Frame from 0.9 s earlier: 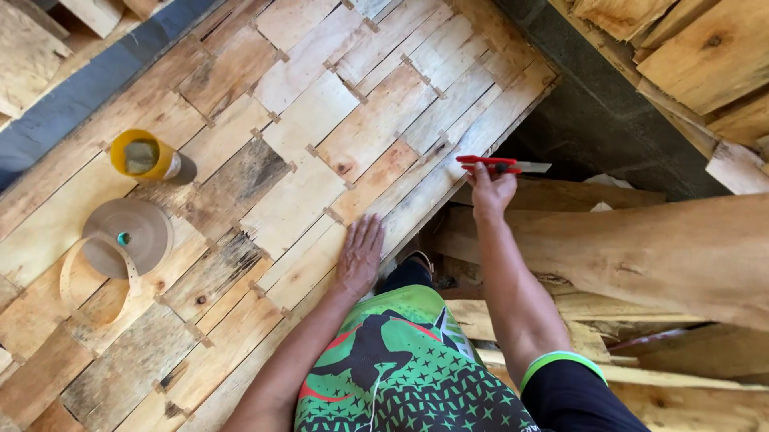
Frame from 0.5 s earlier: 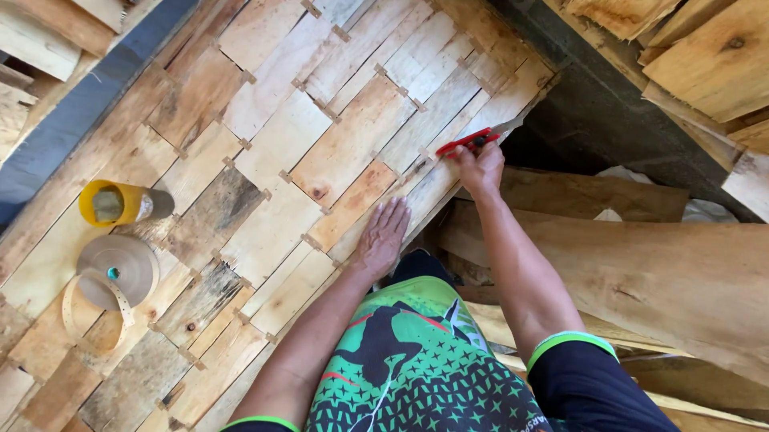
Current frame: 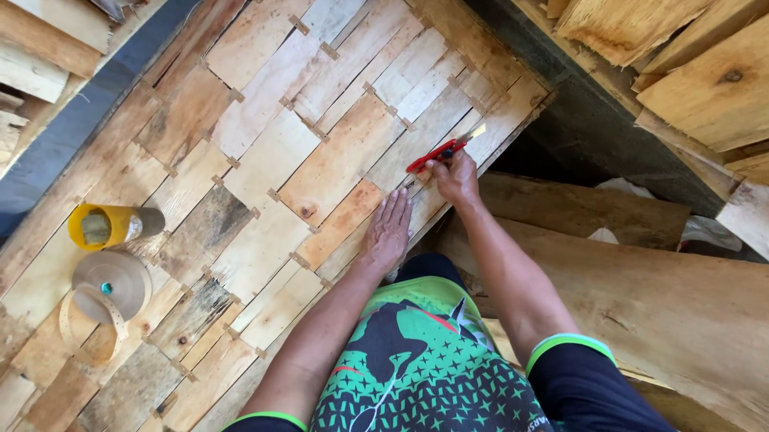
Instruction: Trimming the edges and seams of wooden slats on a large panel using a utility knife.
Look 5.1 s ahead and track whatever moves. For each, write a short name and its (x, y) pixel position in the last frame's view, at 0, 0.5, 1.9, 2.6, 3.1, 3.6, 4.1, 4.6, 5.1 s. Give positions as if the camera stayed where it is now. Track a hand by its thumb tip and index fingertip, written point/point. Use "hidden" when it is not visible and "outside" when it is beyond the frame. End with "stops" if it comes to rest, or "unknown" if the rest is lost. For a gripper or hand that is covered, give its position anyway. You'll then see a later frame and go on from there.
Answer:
red utility knife: (443, 151) (432, 151) (417, 146) (441, 151) (392, 174) (378, 187) (349, 162) (345, 166) (390, 115)
left hand: (411, 236)/(407, 202) (405, 238)/(403, 202) (395, 241)/(397, 210) (390, 245)/(394, 216) (386, 250)/(386, 228) (383, 263)/(373, 240) (379, 269)/(329, 223) (378, 272)/(331, 227) (375, 276)/(340, 223)
right hand: (428, 162)/(434, 155) (419, 164)/(427, 157) (408, 161)/(415, 153) (431, 168)/(438, 158) (386, 193)/(387, 182) (386, 209)/(390, 196) (351, 183)/(350, 171) (341, 184)/(343, 174) (384, 131)/(384, 120)

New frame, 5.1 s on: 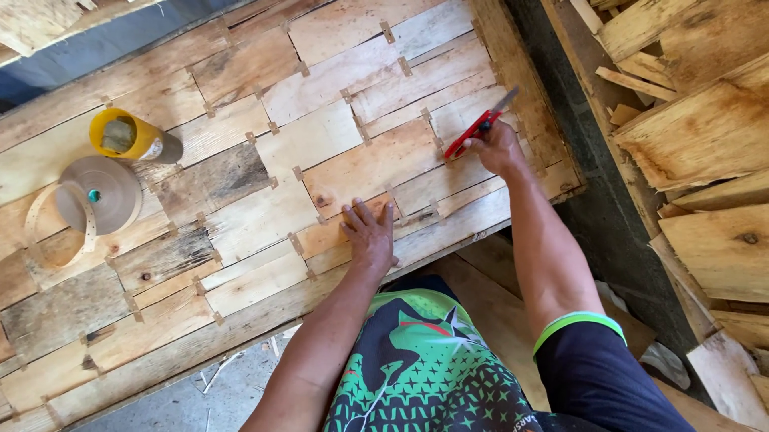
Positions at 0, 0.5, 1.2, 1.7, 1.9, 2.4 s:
red utility knife: (479, 126) (475, 125) (480, 130) (486, 133) (488, 138) (493, 144)
right hand: (467, 138)/(471, 128) (464, 144)/(467, 134) (471, 148)/(470, 139) (477, 156)/(480, 149) stops

